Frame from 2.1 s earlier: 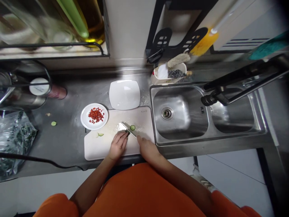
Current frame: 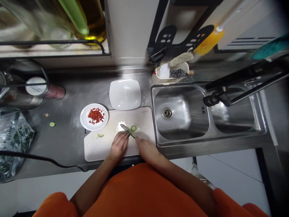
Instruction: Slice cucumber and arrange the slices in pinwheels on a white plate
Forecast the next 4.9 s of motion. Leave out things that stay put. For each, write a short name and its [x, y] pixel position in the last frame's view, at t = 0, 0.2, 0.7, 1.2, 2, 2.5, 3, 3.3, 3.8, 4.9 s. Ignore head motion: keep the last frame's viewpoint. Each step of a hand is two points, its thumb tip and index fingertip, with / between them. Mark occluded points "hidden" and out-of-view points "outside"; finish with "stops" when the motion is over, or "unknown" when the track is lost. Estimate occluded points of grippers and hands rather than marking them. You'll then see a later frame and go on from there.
kitchen knife: [130, 131] [128, 130] [134, 132] [134, 138] [134, 137] [132, 135] [128, 130] [128, 130] [133, 135] [133, 137]
right hand: [142, 143]/[138, 141] [140, 141]/[136, 141] [148, 145]/[142, 140] [149, 152]/[144, 150] [148, 151]/[142, 148] [145, 148]/[141, 145] [141, 143]/[137, 141] [141, 142]/[136, 139] [147, 149]/[142, 146] [147, 150]/[142, 148]

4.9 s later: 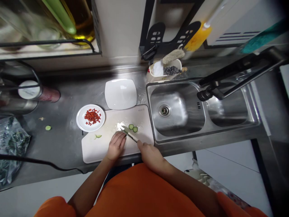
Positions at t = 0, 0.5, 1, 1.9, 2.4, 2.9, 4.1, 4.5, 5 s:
kitchen knife: [131, 135] [128, 133] [124, 128] [131, 136] stops
right hand: [145, 147]/[140, 145] [141, 143]/[137, 142] [138, 140]/[133, 135] [146, 149]/[141, 147] [145, 149]/[140, 146] [144, 147]/[139, 144] [144, 147]/[139, 143] [146, 149]/[140, 147] [145, 149]/[140, 147]

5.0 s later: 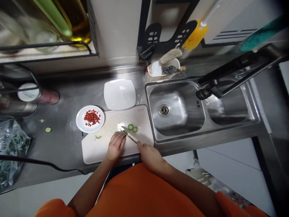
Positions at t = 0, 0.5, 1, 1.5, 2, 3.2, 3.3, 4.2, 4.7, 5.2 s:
kitchen knife: [131, 135] [129, 133] [125, 130] [125, 128] [129, 132] [141, 143] [143, 143] [141, 144] [133, 139] [129, 137]
dark green cucumber: [123, 135] [123, 135] [124, 135] [124, 135] [87, 142] [87, 149] stops
round cucumber slice: hidden hidden hidden hidden hidden [131, 124] [130, 124] [122, 122] [117, 128] [116, 128]
left hand: [124, 139]/[126, 135] [124, 139]/[127, 135] [124, 138]/[126, 134] [124, 140]/[125, 134] [89, 142]/[84, 137] [131, 127]/[131, 123] [130, 125]/[129, 121] [123, 122]/[123, 119] [116, 132]/[115, 128] [113, 130]/[114, 129]
right hand: [145, 149]/[140, 147] [142, 147]/[138, 144] [137, 141]/[133, 140] [137, 140]/[134, 136] [143, 140]/[141, 138] [157, 151]/[152, 148] [159, 152]/[154, 148] [155, 154]/[150, 151] [145, 150]/[141, 147] [139, 149]/[136, 144]

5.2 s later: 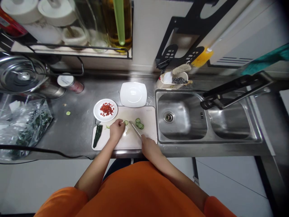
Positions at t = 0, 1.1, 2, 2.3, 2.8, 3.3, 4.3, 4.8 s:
kitchen knife: [137, 131] [134, 133] [135, 134] [139, 138] [140, 139] [142, 139] [141, 136] [136, 133]
round cucumber slice: [126, 122] [127, 123] [127, 123] [127, 124] [119, 120] stops
round cucumber slice: [138, 121] [138, 121] [138, 121] [138, 121] [138, 121] [139, 122] [129, 124] [128, 124]
left hand: [124, 123]/[124, 122] [125, 125]/[126, 122] [125, 125]/[125, 122] [125, 124]/[125, 125] [118, 121]/[120, 119] [138, 119]/[139, 119] [126, 125]/[127, 123] [126, 126]/[127, 123]
right hand: [145, 143]/[142, 139] [143, 144]/[138, 138] [145, 146]/[139, 140] [152, 152]/[146, 148] [153, 152]/[147, 149] [154, 153]/[148, 149] [153, 150]/[147, 143] [146, 146]/[141, 138]

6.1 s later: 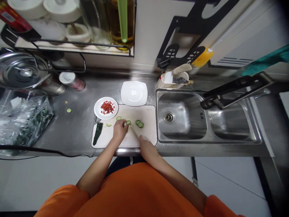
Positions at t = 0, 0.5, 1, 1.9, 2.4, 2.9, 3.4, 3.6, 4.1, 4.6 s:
kitchen knife: [136, 134] [139, 136] [140, 137] [142, 135] [141, 133] [136, 131] [135, 130] [135, 131] [138, 134] [140, 135]
round cucumber slice: [128, 122] [120, 118] [119, 118] [119, 118] [119, 118] [119, 118] [119, 118] [119, 118] [119, 118] hidden
round cucumber slice: [138, 122] [138, 122] [138, 122] [129, 124] [128, 124] [129, 123] [129, 122] [129, 122] [129, 123] [119, 118]
left hand: [127, 124]/[127, 122] [117, 119]/[118, 117] [137, 123]/[140, 120] [129, 123]/[132, 125] [127, 126]/[127, 122] [127, 125]/[128, 121] [127, 125]/[128, 121] [127, 125]/[128, 121] [127, 125]/[128, 122] [118, 119]/[118, 118]
right hand: [145, 145]/[141, 140] [151, 151]/[145, 144] [151, 149]/[145, 144] [154, 149]/[148, 142] [153, 148]/[147, 141] [146, 143]/[141, 138] [144, 142]/[140, 139] [144, 143]/[140, 140] [149, 148]/[143, 143] [153, 150]/[146, 144]

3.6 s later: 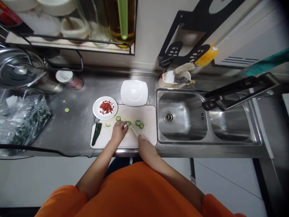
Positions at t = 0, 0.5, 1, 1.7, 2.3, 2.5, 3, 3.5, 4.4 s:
kitchen knife: [135, 132] [137, 135] [140, 136] [142, 137] [141, 136] [141, 135] [136, 132] [135, 131] [139, 135]
round cucumber slice: [129, 123] [129, 123] [119, 119] [118, 119] [118, 119] [118, 119] [118, 119] [118, 119] hidden
round cucumber slice: [138, 122] [138, 122] [138, 122] [138, 123] [130, 123] [129, 122] [129, 122] [129, 122] [126, 121]
left hand: [127, 126]/[128, 122] [127, 126]/[127, 122] [117, 119]/[117, 118] [137, 123]/[138, 121] [127, 123]/[128, 122] [127, 125]/[128, 121] [127, 125]/[127, 122] [127, 125]/[127, 122] [123, 122]/[124, 121]
right hand: [143, 144]/[139, 141] [148, 149]/[143, 144] [152, 152]/[146, 146] [154, 152]/[147, 147] [154, 152]/[148, 146] [153, 150]/[147, 144] [144, 145]/[140, 139] [143, 144]/[139, 139] [150, 151]/[144, 143]

